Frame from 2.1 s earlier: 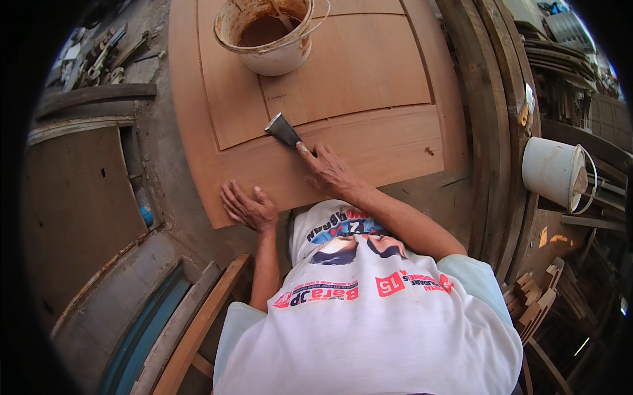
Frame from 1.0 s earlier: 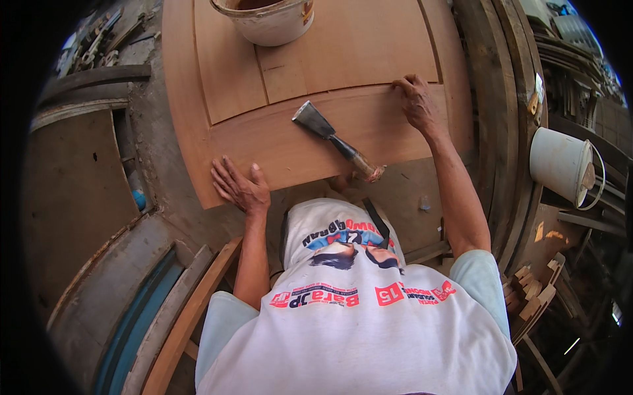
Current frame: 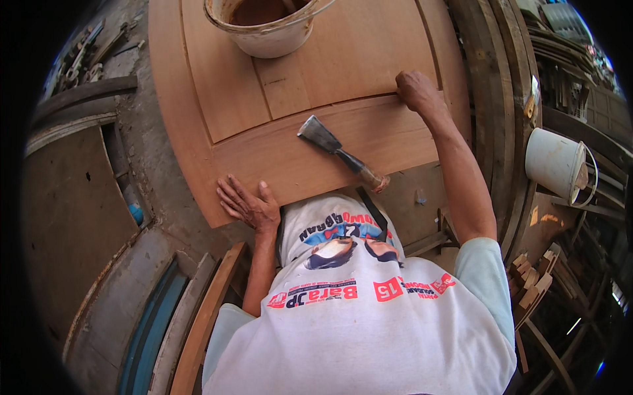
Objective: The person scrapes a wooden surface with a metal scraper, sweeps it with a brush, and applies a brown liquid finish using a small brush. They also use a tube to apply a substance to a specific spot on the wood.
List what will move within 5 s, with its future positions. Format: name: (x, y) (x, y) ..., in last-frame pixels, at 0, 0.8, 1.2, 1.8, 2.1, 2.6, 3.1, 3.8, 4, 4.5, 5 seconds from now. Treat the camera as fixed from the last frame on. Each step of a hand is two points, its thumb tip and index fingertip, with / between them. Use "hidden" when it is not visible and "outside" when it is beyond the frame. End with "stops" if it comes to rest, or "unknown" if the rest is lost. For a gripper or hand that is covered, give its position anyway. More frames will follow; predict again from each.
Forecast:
wide metal chisel with wooden handle: (341, 153) (337, 154) (398, 182) (412, 177) (391, 174) (367, 166) (364, 142) (348, 122) (343, 121) (350, 118) (354, 120)
right hand: (401, 86)/(403, 87) (351, 177)/(358, 165) (400, 206)/(408, 196) (412, 200)/(418, 190) (395, 197)/(401, 185) (365, 190)/(374, 180) (360, 168)/(371, 159) (347, 150)/(359, 142) (343, 148)/(355, 140) (350, 139)/(363, 132) (351, 141)/(365, 136)

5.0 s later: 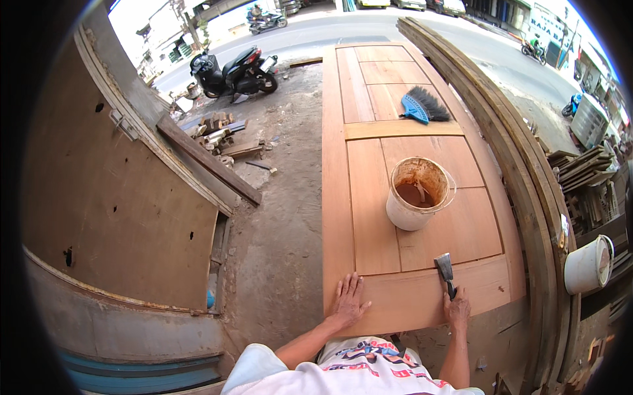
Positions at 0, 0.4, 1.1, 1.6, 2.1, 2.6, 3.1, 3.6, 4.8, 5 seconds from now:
wide metal chisel with wooden handle: (449, 279) (444, 285) (488, 264) (538, 214) (544, 214) (547, 214) stops
stained white bucket with yellow label: (416, 193) (416, 193) (416, 193) (416, 193) (416, 193) (416, 193) (415, 192) (540, 159) (564, 195) (564, 195)
left hand: (368, 303)/(358, 277) (364, 299)/(352, 277) (365, 298)/(353, 277) (352, 295)/(342, 278) (352, 290)/(342, 275) (380, 220)/(359, 224) (383, 197)/(381, 197) (519, 148)/(516, 153) (479, 216)/(472, 219) (440, 242)/(437, 243)
right hand: (445, 295)/(454, 292) (439, 312)/(450, 303) (485, 294)/(496, 279) (535, 236)/(544, 223) (544, 234)/(549, 223) (542, 236)/(552, 223) (552, 273)/(560, 267) (548, 289)/(554, 284) (585, 292)/(592, 288) (603, 273)/(612, 272)

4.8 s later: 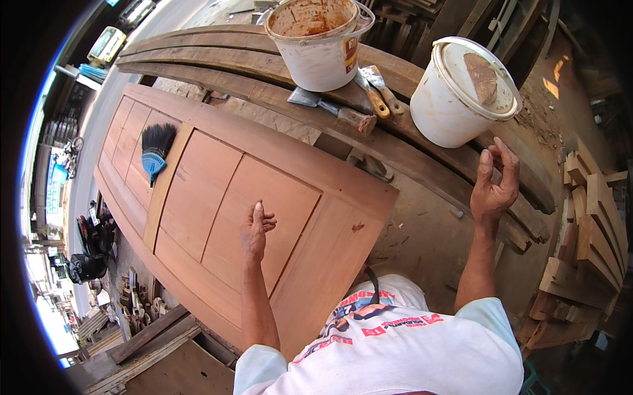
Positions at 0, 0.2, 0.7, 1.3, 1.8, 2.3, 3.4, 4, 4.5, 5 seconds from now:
white bucket of orange filler: (463, 94) (463, 94) (456, 109) (299, 261) (251, 307) (254, 303) (254, 303) (254, 303) (252, 309) (249, 307)
round white bucket lid: (477, 77) (477, 77) (472, 92) (278, 275) (238, 323) (242, 313) (242, 313) (242, 313) (240, 317) (244, 311)
flat brown half-round piece: (482, 77) (482, 77) (475, 88) (279, 287) (236, 334) (257, 290) (471, 145) stops
narrow putty knife with brown handle: (382, 88) (382, 88) (382, 88) (382, 88) (382, 88) (382, 88) (382, 88) (388, 79) (400, 87) (250, 291)
left hand: (257, 204)/(263, 202) (262, 254)/(266, 249) (258, 283)/(267, 273) (267, 309)/(264, 295) (241, 350)/(228, 325) (257, 340)/(245, 334) (279, 319)/(231, 311) (276, 326)/(234, 314) (286, 317)/(234, 306) (285, 311)/(235, 302)
right hand: (485, 152)/(497, 138) (501, 103)/(521, 87) (519, 71)/(518, 67) (296, 247)/(293, 237) (254, 338)/(260, 328) (267, 296)/(272, 287) (373, 121)/(377, 104) (371, 96)/(380, 86) (413, 102)/(417, 94) (264, 295)/(257, 278)

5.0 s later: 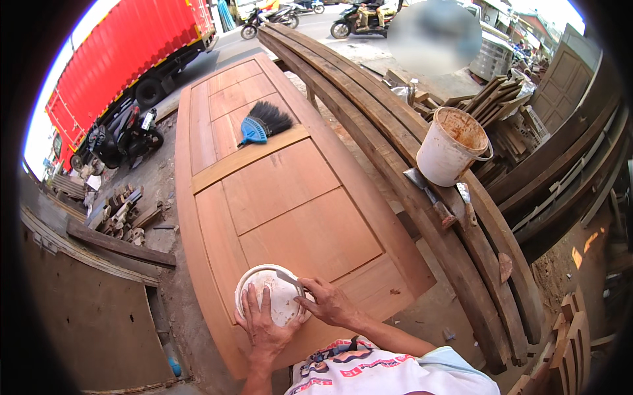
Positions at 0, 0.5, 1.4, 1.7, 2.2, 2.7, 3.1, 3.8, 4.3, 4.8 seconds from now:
white bucket of orange filler: (272, 299) (271, 301) (261, 307) (261, 307) (262, 308) (267, 330) (266, 333) (258, 333) (260, 342) (252, 353)
round white bucket lid: (270, 298) (271, 299) (215, 297) (215, 288) (225, 284) stops
narrow putty knife with brown handle: (298, 284) (293, 289) (254, 280) (309, 299) (310, 311) (283, 324) (277, 322) (302, 309) (293, 330) (299, 342)
left hand: (299, 322)/(262, 287) (292, 335)/(263, 291) (235, 322)/(229, 296) (210, 295)/(222, 291) (247, 295)/(246, 283) (257, 328)/(250, 310) (255, 335)/(248, 318) (248, 338)/(241, 319) (253, 347)/(258, 335) (250, 364)/(255, 353)
right hand: (301, 297)/(303, 280) (296, 298)/(309, 290) (268, 289)/(273, 280) (322, 302)/(318, 303) (326, 316)/(321, 309) (295, 326)/(298, 322) (291, 327)/(294, 324) (300, 316)/(315, 308) (303, 342)/(306, 328) (296, 349)/(305, 333)

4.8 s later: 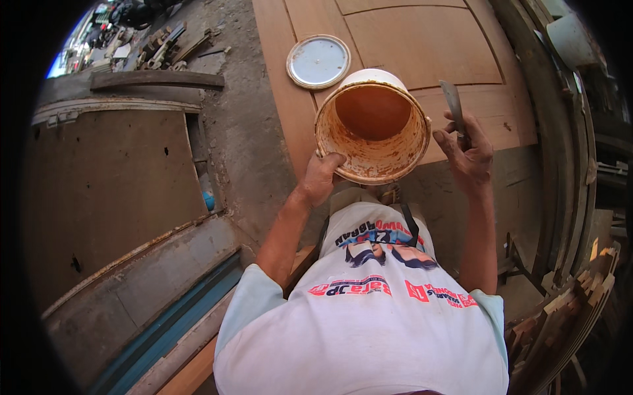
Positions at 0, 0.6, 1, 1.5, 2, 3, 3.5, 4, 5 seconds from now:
white bucket of orange filler: (372, 126) (185, 121) (137, 117) (121, 83) (121, 42) outside outside stops
narrow putty knife with brown handle: (458, 115) (363, 123) (280, 118) (261, 92) (230, 33) (266, 6) outside (251, 3) (249, 8)
left hand: (342, 157)/(349, 145) (213, 151)/(212, 139) (164, 139)/(163, 133) (144, 101)/(140, 96) (139, 59)/(131, 58) outside outside outside outside
right hand: (434, 133)/(445, 117) (352, 140)/(363, 135) (273, 129)/(284, 125) (256, 100)/(265, 98) (227, 39)/(235, 39) (261, 9)/(268, 11) outside (248, 3)/(252, 6) (245, 8)/(251, 11)

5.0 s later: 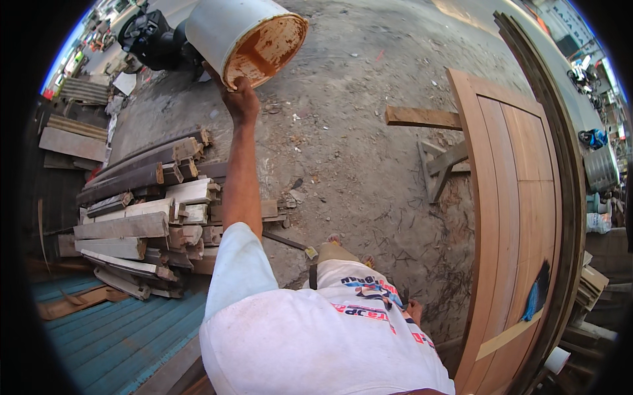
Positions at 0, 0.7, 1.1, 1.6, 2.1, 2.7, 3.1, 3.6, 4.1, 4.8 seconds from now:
white bucket of orange filler: (247, 39) (247, 46) (250, 51) (261, 56) (268, 56) (272, 57) (274, 57) (273, 62) (271, 66) (274, 72)
left hand: (242, 77)/(225, 62) (238, 84)/(215, 68) (242, 86)/(217, 70) (253, 85)/(227, 70) (260, 87)/(232, 71) (262, 90)/(237, 72) (263, 93)/(243, 75) (264, 96)/(235, 78) (262, 99)/(235, 81) (262, 108)/(238, 88)

